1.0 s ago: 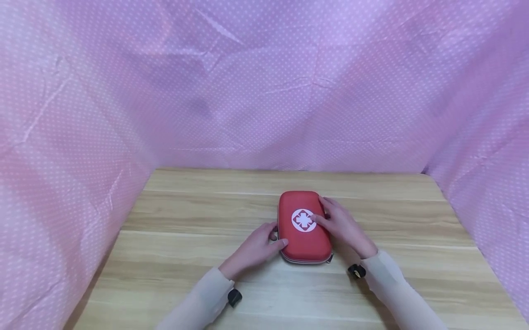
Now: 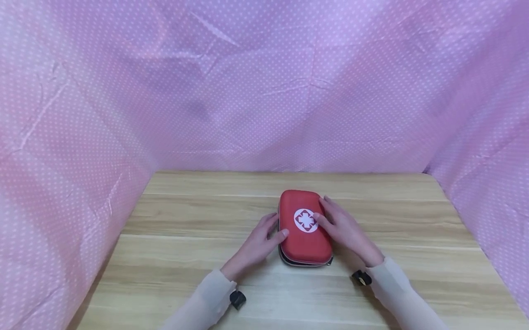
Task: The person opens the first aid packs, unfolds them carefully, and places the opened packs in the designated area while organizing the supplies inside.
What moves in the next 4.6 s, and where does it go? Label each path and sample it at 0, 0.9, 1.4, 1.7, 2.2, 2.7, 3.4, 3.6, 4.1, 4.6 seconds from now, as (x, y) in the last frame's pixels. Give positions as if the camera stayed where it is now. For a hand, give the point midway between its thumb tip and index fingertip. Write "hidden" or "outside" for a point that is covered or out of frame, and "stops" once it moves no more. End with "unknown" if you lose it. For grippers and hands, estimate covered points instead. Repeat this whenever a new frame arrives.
red zippered first aid case: (305, 228) (308, 227) (311, 227) (313, 228) (318, 228) (321, 229) (327, 228) stops
left hand: (283, 225) (297, 211) (311, 207) (318, 207) (297, 211) (283, 221) (281, 224) (282, 224) (281, 228) (280, 228)
right hand: (316, 210) (308, 231) (319, 229) (331, 227) (346, 227) (354, 229) (372, 222) (374, 220) (377, 222) (376, 229)

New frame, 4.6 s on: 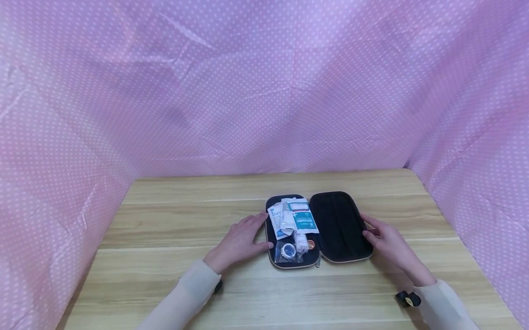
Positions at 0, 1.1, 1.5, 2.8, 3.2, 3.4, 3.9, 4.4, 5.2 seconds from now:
teal and white packet: (303, 216) (303, 216) (303, 216) (303, 218) (310, 215) (316, 213) (328, 213) (343, 210) (353, 212)
right hand: (362, 225) (349, 214) (334, 209) (304, 214) (310, 213) (314, 214) (331, 212) (347, 210) (358, 211)

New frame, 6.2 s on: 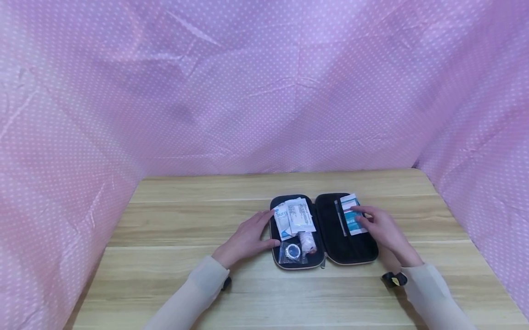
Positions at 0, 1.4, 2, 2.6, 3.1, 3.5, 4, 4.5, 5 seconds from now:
teal and white packet: (351, 215) (342, 216) (335, 215) (332, 214) (335, 220) stops
right hand: (354, 214) (350, 212) (345, 212) (343, 207) (329, 203) (311, 211) (303, 215) (303, 215) (308, 212)

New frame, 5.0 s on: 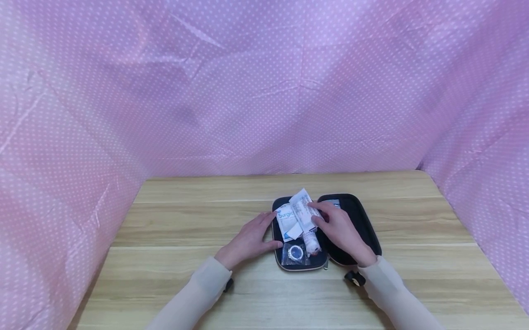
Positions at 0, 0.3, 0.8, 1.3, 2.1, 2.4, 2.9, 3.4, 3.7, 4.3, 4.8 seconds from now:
long white printed packet: (306, 210) (311, 209) (322, 207) (337, 206) (359, 209) (361, 212) (361, 214) (358, 216) (356, 217) (353, 219) (350, 220)
right hand: (310, 213) (317, 212) (329, 210) (345, 211) (367, 215) (372, 214) (371, 216) (366, 219) (364, 219) stops

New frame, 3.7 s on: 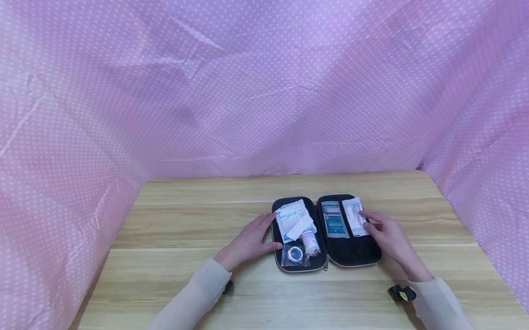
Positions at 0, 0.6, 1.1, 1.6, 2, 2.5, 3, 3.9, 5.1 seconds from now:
long white printed packet: (355, 217) (351, 219) (348, 221) (342, 218) (338, 211) (335, 211) (333, 214) (334, 206) (334, 206)
right hand: (363, 219) (364, 219) (361, 222) (356, 222) (353, 221) (351, 221) (350, 221) (349, 219) (331, 217)

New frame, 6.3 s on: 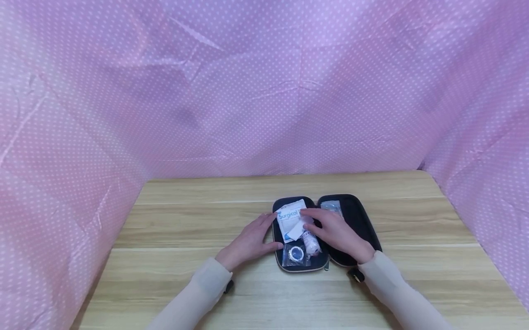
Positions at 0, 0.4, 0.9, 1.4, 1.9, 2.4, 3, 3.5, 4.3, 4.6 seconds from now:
small white adhesive bandage strip: (299, 228) (299, 229) (300, 225) (314, 222) (314, 221) (327, 220) (346, 221) (357, 221) (361, 236) (361, 238)
right hand: (301, 221) (302, 223) (307, 223) (321, 227) (320, 226) (331, 224) (349, 222) (361, 223) (365, 239) (363, 242)

